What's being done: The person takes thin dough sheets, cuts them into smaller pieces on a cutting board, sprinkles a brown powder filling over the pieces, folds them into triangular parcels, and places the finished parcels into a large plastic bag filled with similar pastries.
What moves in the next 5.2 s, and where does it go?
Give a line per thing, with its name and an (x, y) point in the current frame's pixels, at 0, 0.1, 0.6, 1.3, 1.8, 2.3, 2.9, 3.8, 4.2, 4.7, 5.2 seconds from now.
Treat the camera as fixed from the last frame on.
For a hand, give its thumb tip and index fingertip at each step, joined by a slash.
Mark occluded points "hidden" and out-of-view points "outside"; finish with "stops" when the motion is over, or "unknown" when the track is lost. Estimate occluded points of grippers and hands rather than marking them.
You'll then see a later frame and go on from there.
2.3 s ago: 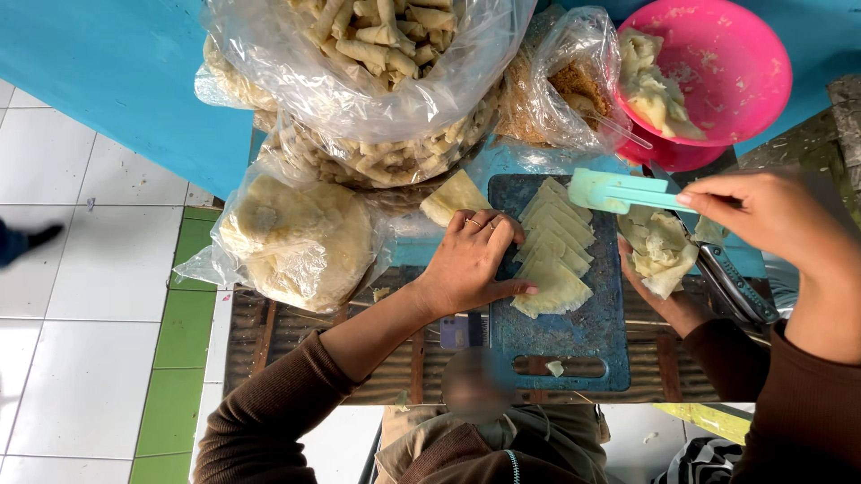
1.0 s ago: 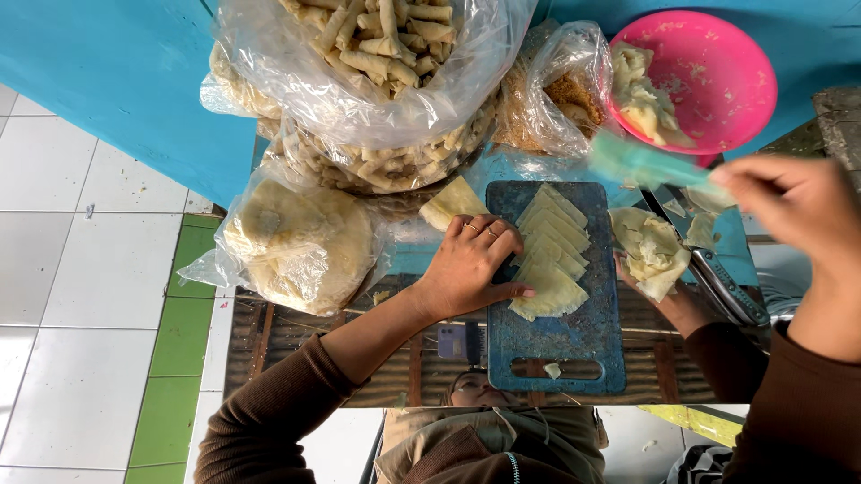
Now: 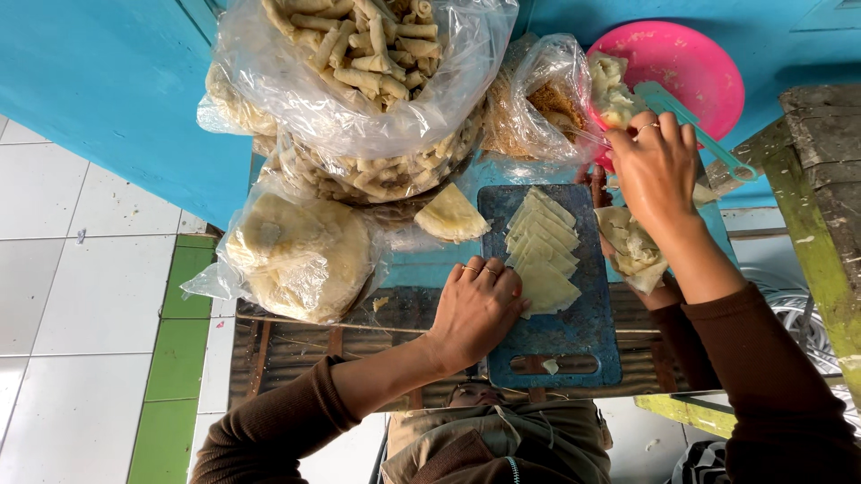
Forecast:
clear plastic spoon: (583, 132) (583, 132) (594, 132) (595, 131) (585, 132) (589, 132) (613, 170) (578, 298) (608, 253) (592, 139) (589, 145)
left hand: (526, 305)/(513, 291) (526, 304)/(514, 291) (527, 304)/(513, 290) (521, 305)/(509, 296) (523, 307)/(504, 295) (521, 304)/(504, 295) (525, 322)/(514, 288) (518, 316)/(529, 297) (518, 311)/(505, 299) (516, 311)/(503, 299) (517, 311)/(511, 302)
right hand: (611, 154)/(612, 137) (613, 152)/(612, 141) (610, 153)/(615, 147) (610, 146)/(614, 138) (601, 148)/(604, 141) (610, 147)/(614, 140) (655, 207)/(651, 194) (624, 314)/(619, 298) (653, 274)/(655, 263) (622, 161)/(623, 140) (597, 235)/(598, 231)

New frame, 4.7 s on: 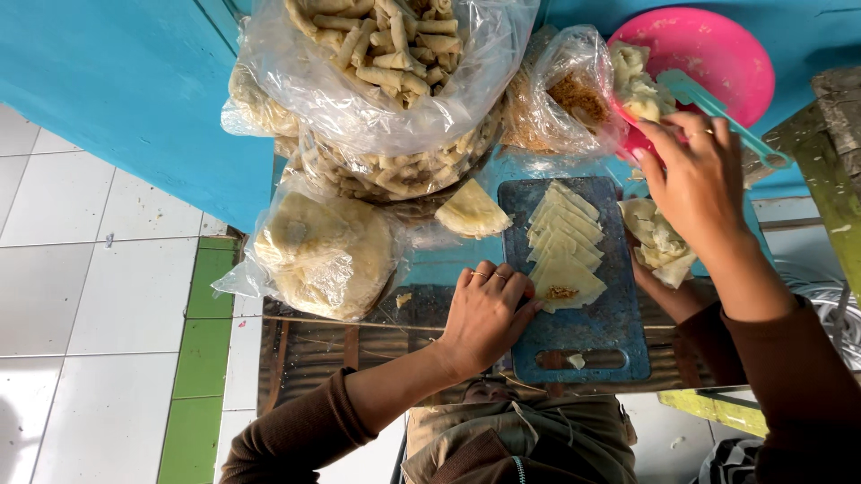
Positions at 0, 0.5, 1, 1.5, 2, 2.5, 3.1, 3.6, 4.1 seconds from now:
left hand: (537, 307)/(524, 294) (538, 307)/(532, 298) (538, 315)/(533, 290) (535, 328)/(539, 301) (537, 290)/(534, 283) (518, 302)/(538, 290) (546, 291)/(529, 284) (536, 292)/(537, 279) (540, 279)/(535, 269)
right hand: (644, 152)/(645, 130) (620, 228)/(621, 224) (588, 302)/(597, 283) (580, 310)/(575, 295) (560, 299)/(556, 284) (566, 296)/(558, 285) (561, 294)/(568, 288) (565, 294)/(567, 281) (565, 283)/(566, 269)

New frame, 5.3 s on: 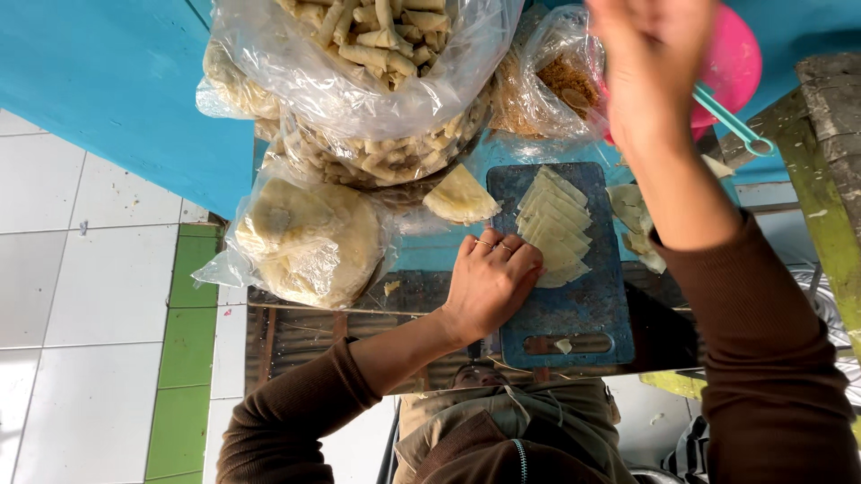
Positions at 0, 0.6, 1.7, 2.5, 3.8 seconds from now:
clear plastic spoon: (596, 122) (597, 118) (597, 97) (619, 118) (591, 265)
left hand: (537, 271)/(533, 261) (537, 275)/(530, 261) (528, 286)/(521, 248) (529, 277)/(528, 244) (547, 288)/(536, 234)
right hand: (609, 0)/(638, 5) (603, 133)/(611, 128) (607, 111)/(612, 98) (643, 136)/(645, 120) (617, 281)/(620, 266)

